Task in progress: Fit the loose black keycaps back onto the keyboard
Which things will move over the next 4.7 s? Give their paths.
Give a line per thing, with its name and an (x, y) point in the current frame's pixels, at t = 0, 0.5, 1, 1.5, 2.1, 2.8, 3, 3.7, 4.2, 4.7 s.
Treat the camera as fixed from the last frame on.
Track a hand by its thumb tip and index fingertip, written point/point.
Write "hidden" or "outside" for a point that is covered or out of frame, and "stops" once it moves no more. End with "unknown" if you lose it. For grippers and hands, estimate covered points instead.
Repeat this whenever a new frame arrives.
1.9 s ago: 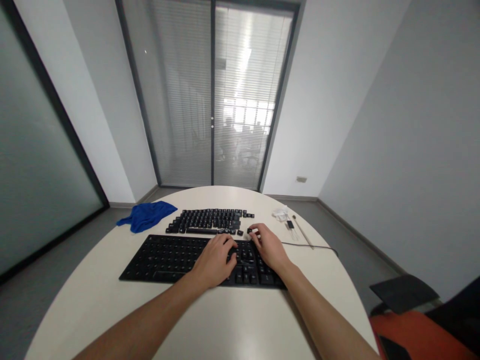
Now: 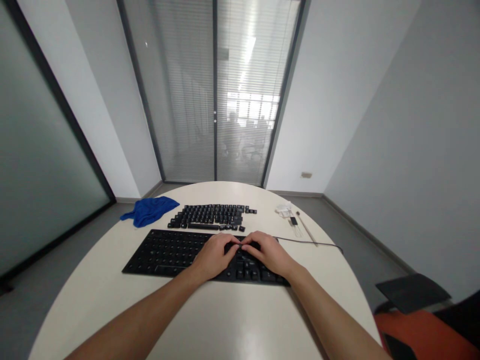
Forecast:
left hand: (237, 246)/(241, 245) (236, 247)/(240, 249) (236, 248)/(239, 247) (236, 249)/(239, 247) (237, 247)/(238, 251) (237, 249)/(237, 256) (236, 250)/(236, 255) (231, 254)/(238, 252) stops
right hand: (243, 247)/(242, 247) (244, 250)/(241, 249) (243, 251)/(241, 249) (243, 251)/(240, 250) (245, 250)/(241, 249) (242, 249)/(243, 236) (242, 250)/(243, 237) (243, 250)/(242, 239) (258, 231)/(258, 229) (258, 223)/(259, 212)

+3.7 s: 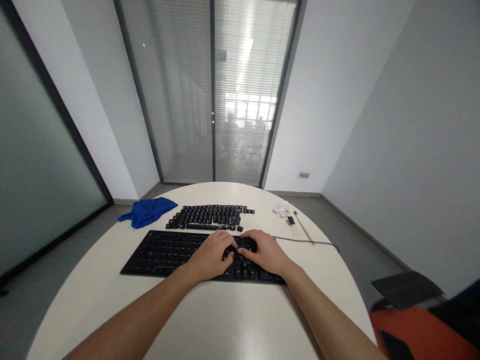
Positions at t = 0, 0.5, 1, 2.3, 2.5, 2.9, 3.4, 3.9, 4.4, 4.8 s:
black keycap: (253, 211) (253, 211) (253, 211) (251, 241) (251, 241) (251, 242) (253, 242) (253, 244) hidden hidden
left hand: (229, 253)/(235, 252) (230, 253)/(236, 250) (231, 254)/(237, 250) (231, 252)/(236, 250) (232, 252)/(237, 250) (232, 252)/(239, 247) (241, 263)/(253, 245) (244, 271)/(251, 247) (246, 290)/(251, 248) (245, 292)/(252, 248)
right hand: (241, 250)/(240, 238) (256, 231)/(255, 228) (255, 223)/(257, 212) (253, 241)/(250, 242) (253, 243)/(250, 243) (254, 245)/(250, 245) (255, 243)/(249, 242) (256, 253)/(251, 247) (265, 293)/(253, 249) (263, 293)/(252, 250)

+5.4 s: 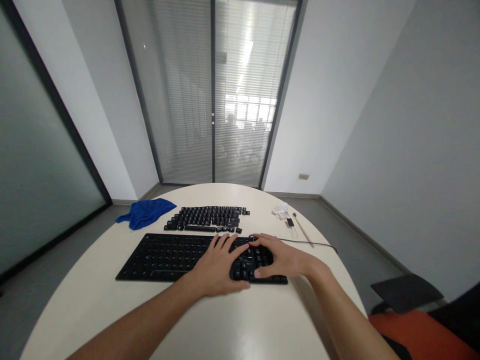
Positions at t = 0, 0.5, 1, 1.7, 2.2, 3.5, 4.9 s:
black keycap: (248, 212) (248, 212) (248, 212) (257, 230) (249, 232) (244, 243) (245, 241)
left hand: (246, 288)/(249, 245) (247, 288)/(249, 245) (247, 289)/(248, 245) (248, 288)/(246, 243) (242, 259)/(240, 238) (237, 258)/(242, 240) (240, 261)/(246, 245)
right hand: (257, 276)/(251, 245) (258, 225)/(256, 224) (250, 219)/(250, 209) (257, 229)/(257, 230) (251, 235)/(248, 232) (245, 246)/(243, 244) (248, 241)/(245, 239)

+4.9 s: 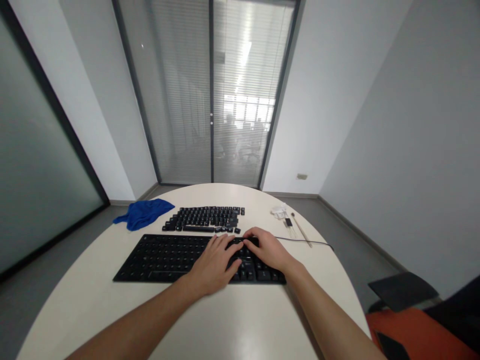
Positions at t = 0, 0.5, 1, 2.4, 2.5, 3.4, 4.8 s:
black keycap: (243, 213) (243, 213) (243, 213) (248, 219) (249, 223) (234, 242) (234, 242)
left hand: (238, 261)/(244, 245) (242, 286)/(243, 245) (245, 286)/(243, 248) (244, 282)/(241, 244) (244, 276)/(241, 244) (225, 249)/(234, 238) (224, 250)/(234, 239)
right hand: (246, 241)/(244, 239) (245, 240)/(244, 241) (244, 238)/(243, 237) (250, 223)/(249, 220) (252, 225)/(252, 224) (238, 246)/(233, 242) (237, 247)/(234, 246)

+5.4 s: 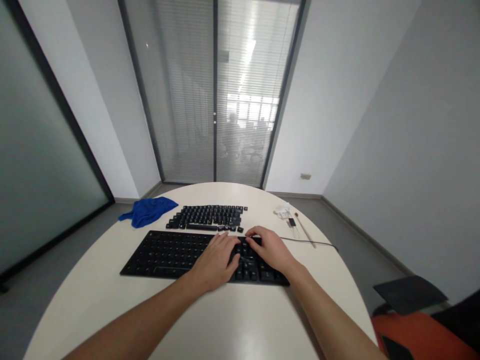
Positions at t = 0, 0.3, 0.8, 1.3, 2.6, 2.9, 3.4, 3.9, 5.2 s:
black keycap: (245, 208) (245, 208) (245, 208) (245, 208) (245, 208) (245, 208) (246, 208) (252, 223) (250, 235)
left hand: (237, 255)/(242, 245) (237, 255)/(243, 248) (243, 269)/(242, 247) stops
right hand: (249, 238)/(246, 237) (247, 243)/(244, 244) (245, 252)/(242, 246) (245, 255)/(242, 246) (250, 228)/(247, 229) (253, 217)/(252, 211) (249, 212)/(247, 208) (254, 223)/(252, 222) (251, 236)/(247, 235)

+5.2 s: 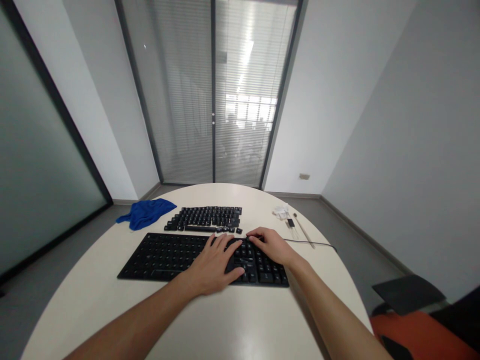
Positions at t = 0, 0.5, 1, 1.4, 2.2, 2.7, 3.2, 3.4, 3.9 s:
left hand: (242, 270)/(242, 244) (242, 270)/(242, 244) (245, 265)/(247, 241) (246, 268)/(248, 243) (249, 268)/(249, 244) (246, 261)/(245, 243) stops
right hand: (250, 237)/(245, 236) (250, 240)/(247, 240) (251, 241)/(247, 241) (250, 243)/(247, 242) (251, 245)/(249, 245) (252, 243)/(250, 243) (255, 226)/(254, 227) (254, 217)/(253, 218) (242, 207)/(242, 205)

